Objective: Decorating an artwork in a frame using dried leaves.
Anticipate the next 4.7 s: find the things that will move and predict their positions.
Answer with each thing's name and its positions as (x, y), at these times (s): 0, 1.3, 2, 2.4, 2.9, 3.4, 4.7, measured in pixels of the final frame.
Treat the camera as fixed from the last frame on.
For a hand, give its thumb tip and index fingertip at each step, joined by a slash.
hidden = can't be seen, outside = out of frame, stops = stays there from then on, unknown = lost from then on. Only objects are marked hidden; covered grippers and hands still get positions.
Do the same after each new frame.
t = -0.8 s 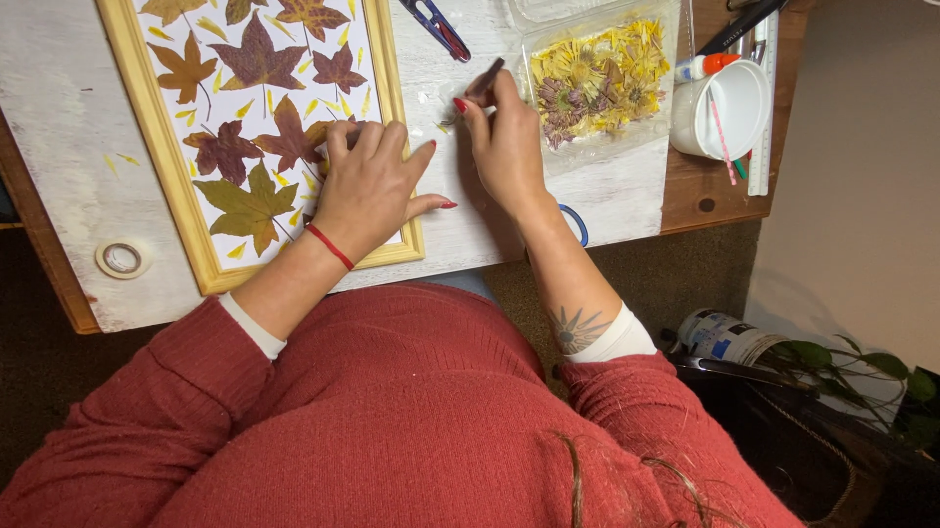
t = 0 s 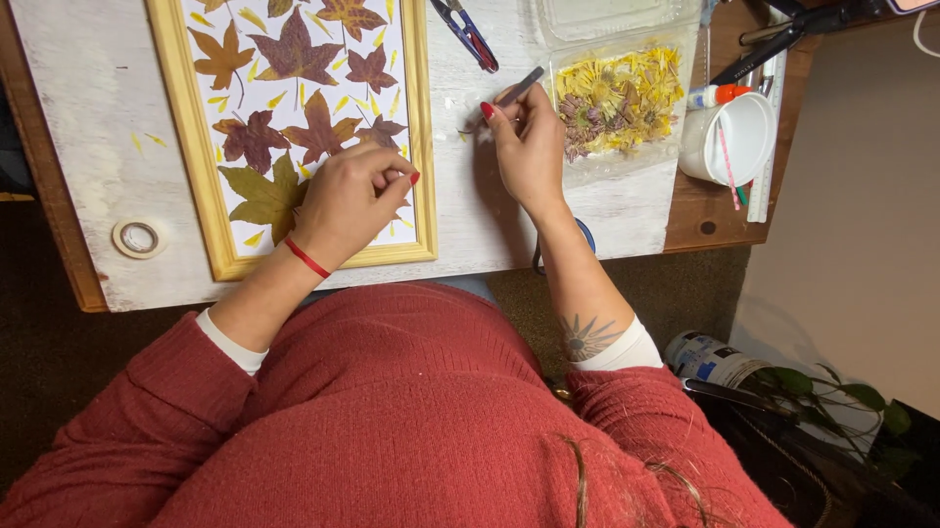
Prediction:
metal tweezers: (505, 100) (492, 113) (509, 120) (483, 132) (439, 129) (414, 147) (444, 128)
small yellow petal: (466, 138) (463, 139) (462, 146) (436, 172) hidden hidden (370, 190)
left hand: (408, 179)/(407, 176) (409, 181)/(414, 174) (404, 176)/(409, 169) (406, 162)/(410, 146) (388, 165)/(394, 151) (321, 145)/(316, 129) (360, 208)/(360, 201)
right hand: (492, 109)/(500, 105) (482, 118)/(493, 119) (494, 123)/(504, 122) (468, 143)/(476, 136) (423, 148)/(433, 137) (400, 146)/(402, 142) (440, 134)/(440, 131)

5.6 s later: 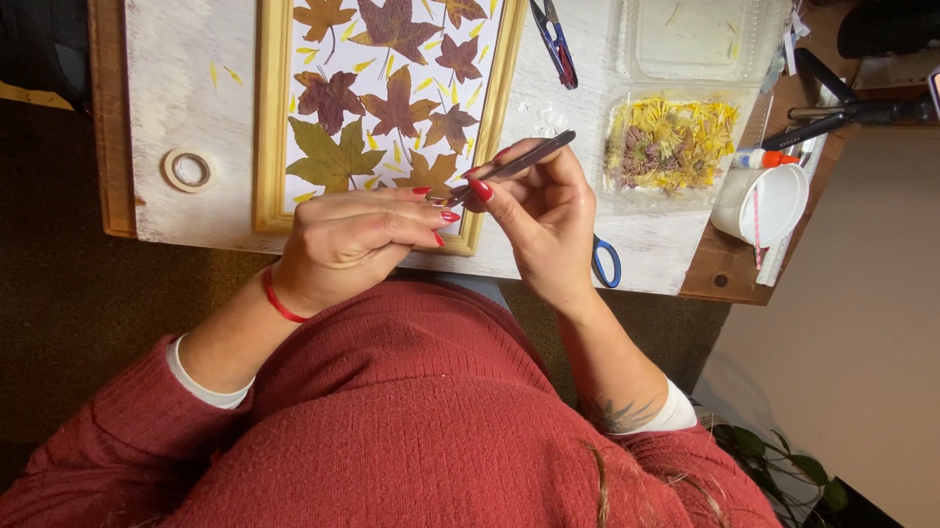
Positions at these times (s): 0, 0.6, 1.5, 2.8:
metal tweezers: (508, 169) (512, 160) (480, 133) (490, 138)
small yellow petal: (438, 198) (442, 191) (431, 148) (438, 146)
left hand: (420, 230)/(430, 235) (415, 236)/(418, 234) (413, 210)/(420, 172) (424, 222)/(429, 169)
right hand: (486, 187)/(501, 163) (487, 169)/(509, 152) (465, 136)/(479, 128) (474, 139)/(489, 131)

